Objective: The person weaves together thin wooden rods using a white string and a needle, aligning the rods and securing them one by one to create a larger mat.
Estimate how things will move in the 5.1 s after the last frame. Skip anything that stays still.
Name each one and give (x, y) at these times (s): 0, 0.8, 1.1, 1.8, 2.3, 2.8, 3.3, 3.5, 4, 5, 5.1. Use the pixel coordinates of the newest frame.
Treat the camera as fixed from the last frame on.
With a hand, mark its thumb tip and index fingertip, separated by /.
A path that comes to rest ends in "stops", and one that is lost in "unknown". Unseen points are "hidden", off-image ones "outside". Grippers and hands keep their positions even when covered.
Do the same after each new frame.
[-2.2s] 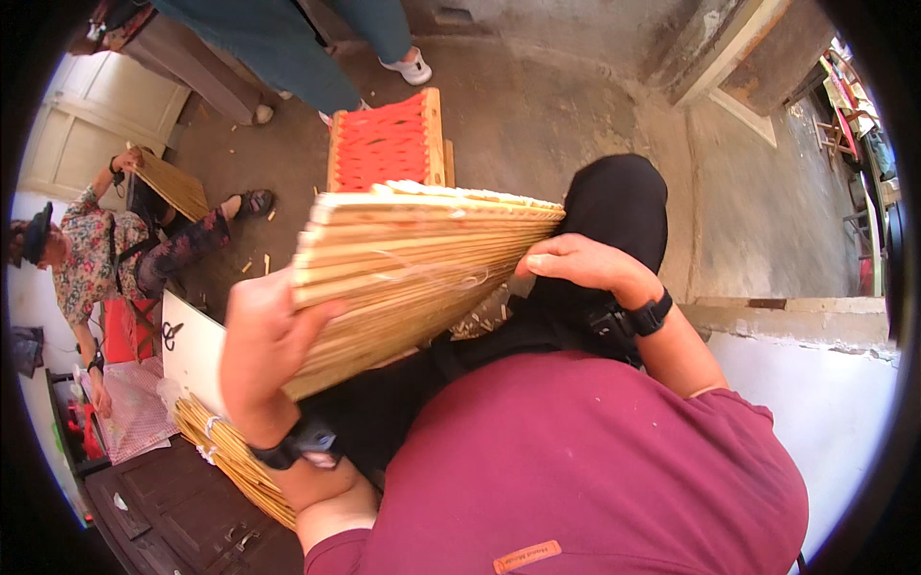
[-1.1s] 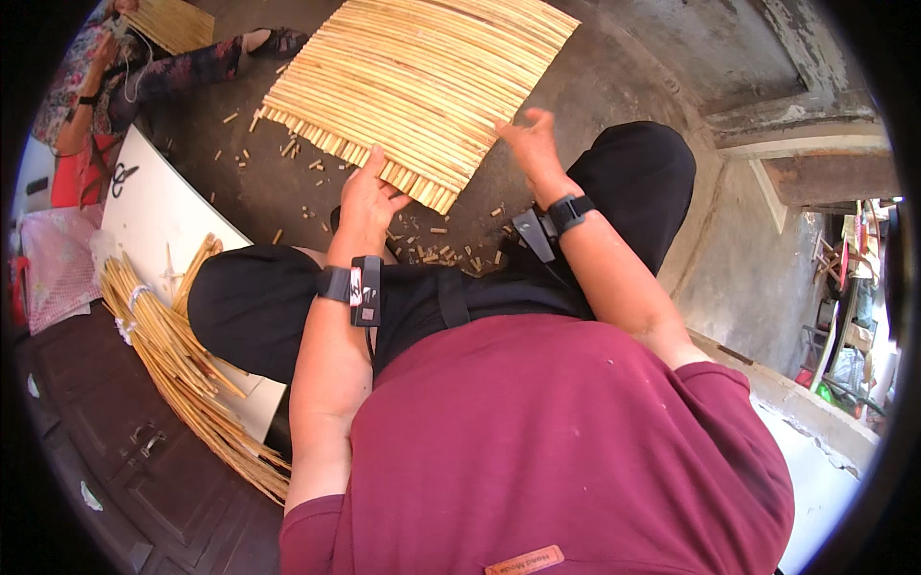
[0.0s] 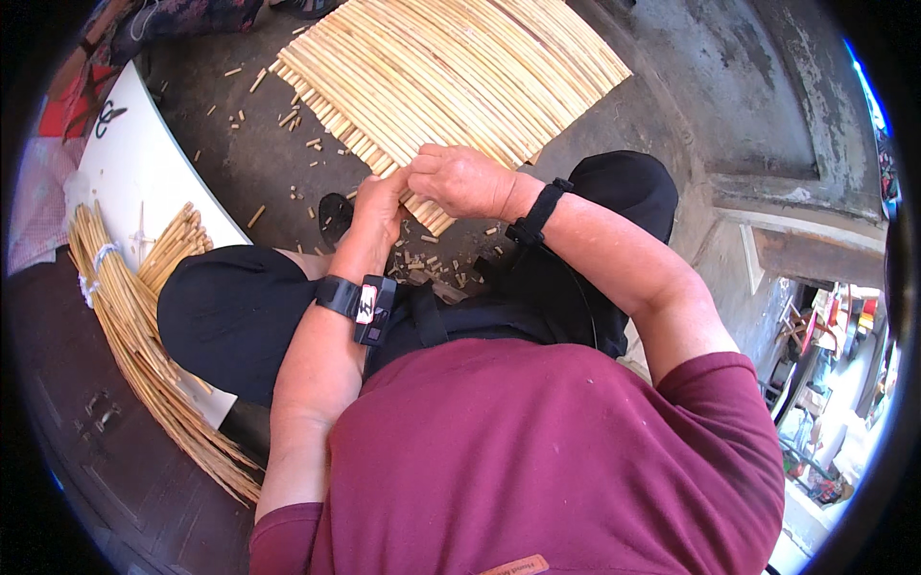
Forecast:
white string: hidden hidden hidden (456, 90) (477, 84) (474, 79) (506, 171) (521, 159) (555, 110) (547, 69) (546, 58)
metal needle: hidden hidden hidden hidden hidden hidden (515, 199) hidden hidden (729, 115) (740, 108)
left hand: (415, 164)/(415, 158) (419, 158)/(415, 148) (417, 159)/(415, 156) (419, 156)/(418, 149) (419, 165)/(417, 155) (412, 164)/(409, 154) (481, 203)/(490, 185) (427, 138)/(429, 148) (363, 87)/(368, 100) (368, 71)/(375, 83) (359, 66)/(367, 75)
right hand: (422, 197)/(433, 189) (578, 9)/outside (448, 187)/(437, 171) (435, 164)/(426, 175) (431, 139)/(416, 150) (439, 122)/(428, 137) (549, 199)/(553, 210) (610, 199)/(613, 206) (704, 166)/(705, 169) (745, 116)/(745, 123) (759, 104)/(758, 112)

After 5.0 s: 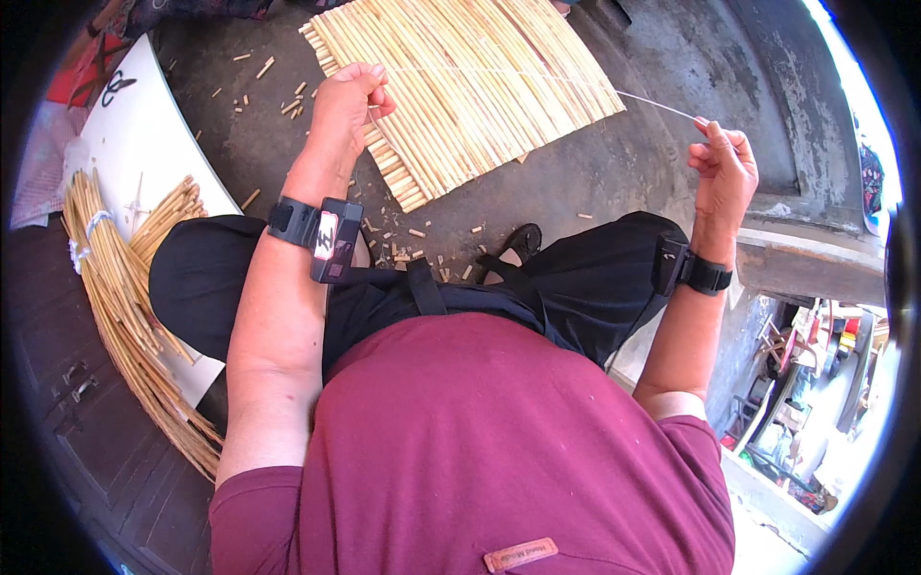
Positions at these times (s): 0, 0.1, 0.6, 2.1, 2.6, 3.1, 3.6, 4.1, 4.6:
white string: (540, 76) (540, 66) (577, 20) (452, 100) (450, 97) (448, 79) hidden hidden hidden
left hand: (378, 68)/(384, 79) (372, 61)/(378, 71) (387, 169)/(391, 175) (405, 183)/(412, 178) (403, 180)/(410, 177) (404, 182)/(409, 176) (408, 181)/(410, 175) stops
right hand: (717, 125)/(717, 131) (729, 112)/(728, 119) (633, 29)/(622, 24) (445, 178)/(429, 166) (442, 172)/(429, 168) (438, 138)/(441, 140) (433, 147)/(436, 148) (419, 163)/(423, 157) (422, 170)/(419, 158)

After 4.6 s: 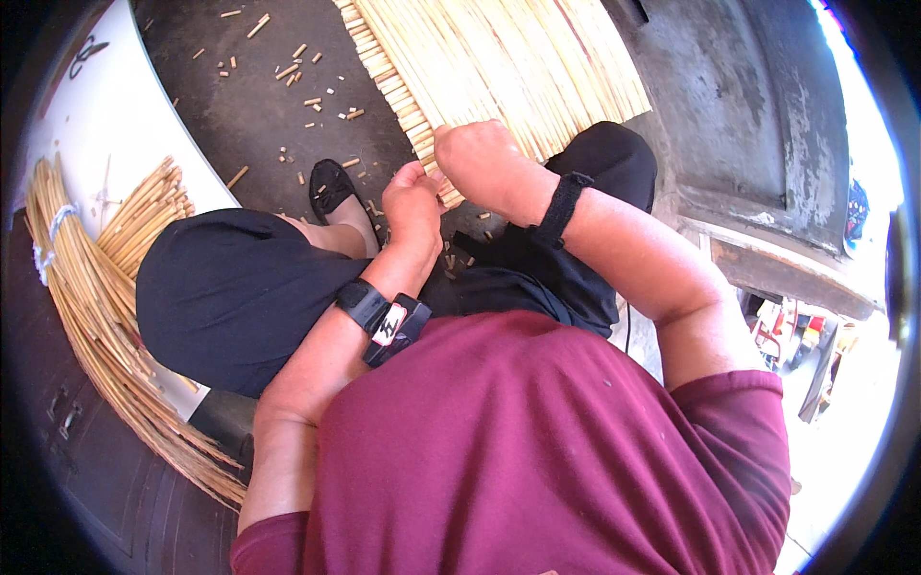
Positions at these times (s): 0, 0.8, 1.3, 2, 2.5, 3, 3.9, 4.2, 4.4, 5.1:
mat of thin wooden rods: (486, 60) (492, 54) (796, 97) (708, 217) (559, 148) (550, 147) (542, 151) (546, 158) (544, 167) (544, 157)
white string: hidden (512, 75) hidden hidden hidden hidden hidden hidden hidden (679, 247)
left hand: (438, 173)/(440, 163) (446, 161)/(450, 159) (663, 119)/(710, 1) (761, 147)/(828, 134) (608, 122)/(616, 102) (596, 105)/(596, 83) (633, 104)/(602, 78) (629, 123)/(596, 99) (632, 132)/(600, 109) (633, 127)/(598, 99)
right hand: (458, 159)/(456, 146) (519, 163)/(501, 112) (781, 213)/(803, 184) (753, 237)/(748, 195) (617, 146)/(616, 127) (632, 147)/(661, 146) (695, 203)/(689, 215) (661, 191)/(658, 183) (618, 158)/(599, 162) (657, 303)/(650, 315)

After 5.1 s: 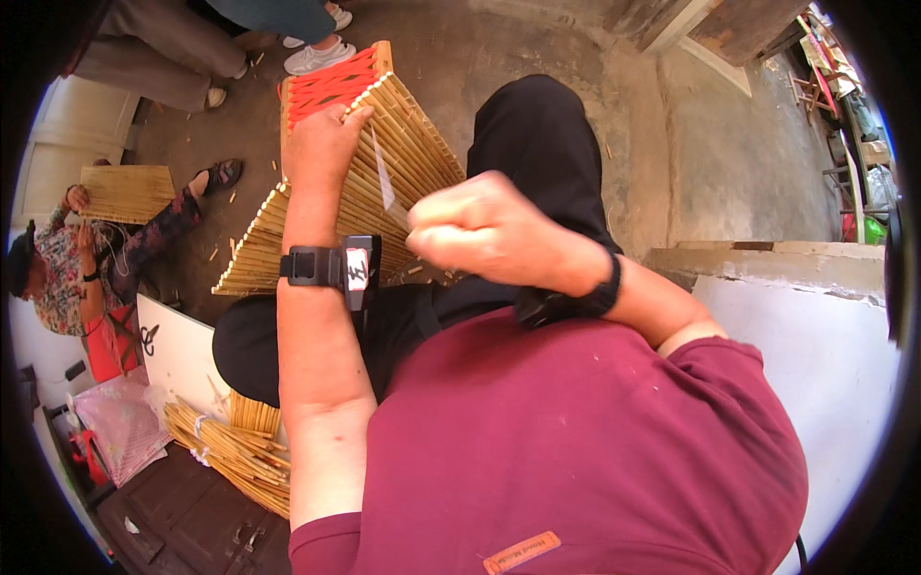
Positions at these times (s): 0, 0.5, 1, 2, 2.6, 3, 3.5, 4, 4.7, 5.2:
mat of thin wooden rods: (360, 194) (369, 196) (359, 201) (356, 222) (369, 216) (401, 218) (356, 213) (356, 213) (356, 213) (353, 192)
white string: (384, 175) (439, 85) (513, 123) (551, 138) (547, 145) (553, 143) (513, 193) (511, 201) (517, 207) (493, 187)
left hand: (371, 108)/(345, 123) (387, 118)/(362, 126) (348, 122)/(325, 137) (403, 149)/(371, 155) (406, 144)/(382, 142) (417, 159)/(424, 116) (419, 236)/(415, 232) (411, 239)/(409, 230) (409, 240)/(406, 231) (342, 160)/(316, 109)
right hand: (424, 232)/(457, 238) (526, 43)/(511, 54) (675, 94)/(669, 93) (454, 148)/(468, 181) (446, 157)/(462, 184) (479, 184)/(473, 199) (616, 166)/(617, 171) (635, 185)/(636, 190) (653, 189)/(651, 191) (558, 106)/(550, 106)

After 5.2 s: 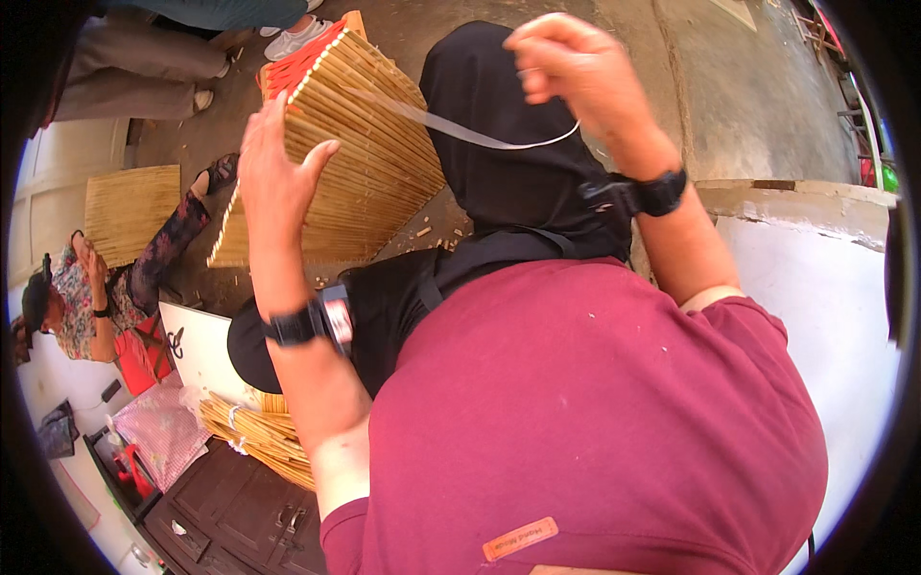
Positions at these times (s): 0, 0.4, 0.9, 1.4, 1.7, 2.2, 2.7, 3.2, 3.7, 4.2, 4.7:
mat of thin wooden rods: (338, 165) (346, 171) (350, 177) (350, 176) (355, 183) (379, 187) (374, 184) (371, 183) (362, 185) (353, 180) (354, 168)
white string: (475, 138) (537, 125) (526, 129) (523, 128) (522, 128) (528, 121) (512, 132) (498, 145) (502, 143) (449, 201) (457, 199)
metal needle: hidden (374, 110) (384, 123) (385, 123) (386, 131) hidden hidden hidden hidden (400, 152) (396, 146)
left hand: (319, 136)/(282, 93) (332, 126)/(313, 115) (347, 130)/(328, 120) (348, 129)/(330, 120) (352, 141)/(335, 129) (400, 222)/(391, 181) (388, 221)/(385, 179) (381, 216)/(378, 178) (380, 194)/(358, 166) (370, 159)/(355, 157) (374, 141)/(353, 145)
right hand: (533, 43)/(525, 44) (400, 118)/(402, 117) (398, 132)/(372, 109) (397, 131)/(370, 108) (394, 135)/(375, 123) (467, 185)/(453, 188) (450, 186)/(438, 189) (433, 178)/(423, 184) (415, 176)/(413, 174) (411, 164)/(406, 168) (417, 168)/(411, 161)

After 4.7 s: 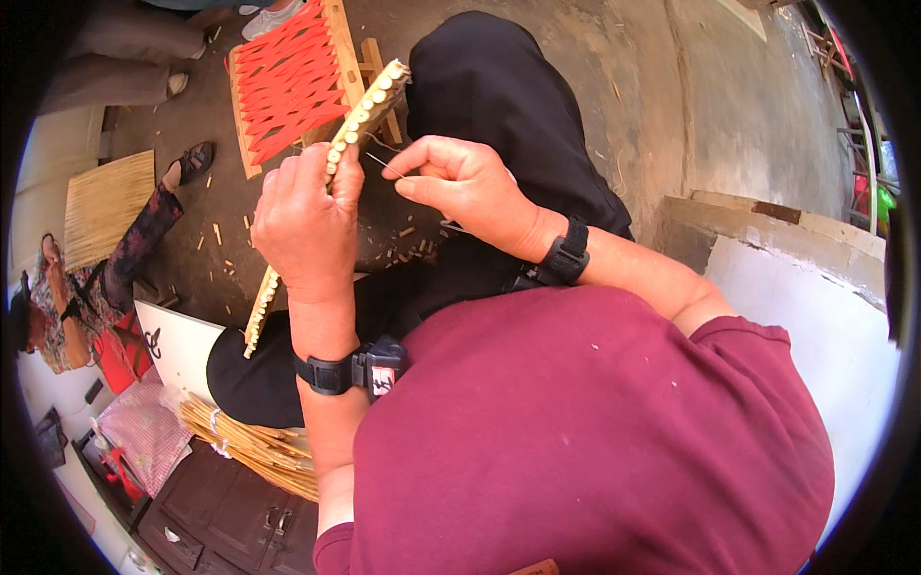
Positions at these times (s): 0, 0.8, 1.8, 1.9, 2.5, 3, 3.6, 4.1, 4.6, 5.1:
mat of thin wooden rods: (328, 180) (334, 183) (326, 191) (326, 190) (325, 184) (377, 183) (376, 167) (373, 169) (365, 166) (78, 341)
white string: (449, 226) hidden hidden hidden (424, 223) (535, 132) (523, 129) (530, 136) (364, 205) (137, 360)
metal needle: (377, 160) (324, 126) (323, 140) (322, 140) (377, 147) hidden hidden hidden hidden hidden
left hand: (352, 153)/(326, 159) (269, 129)/(267, 140) (267, 128)/(267, 142) (267, 127)/(267, 141) (349, 179)/(320, 159) (421, 207)/(410, 163) (404, 198)/(400, 153) (402, 193)/(394, 152) (392, 200)/(381, 151) unknown
right hand: (403, 188)/(395, 177) (377, 144)/(353, 133) (354, 149)/(320, 132) (353, 150)/(319, 132) (403, 164)/(379, 159) (470, 164)/(453, 159) (450, 157)/(437, 153) (441, 144)/(432, 144) (444, 132)/(430, 122) (423, 83)/(406, 89)

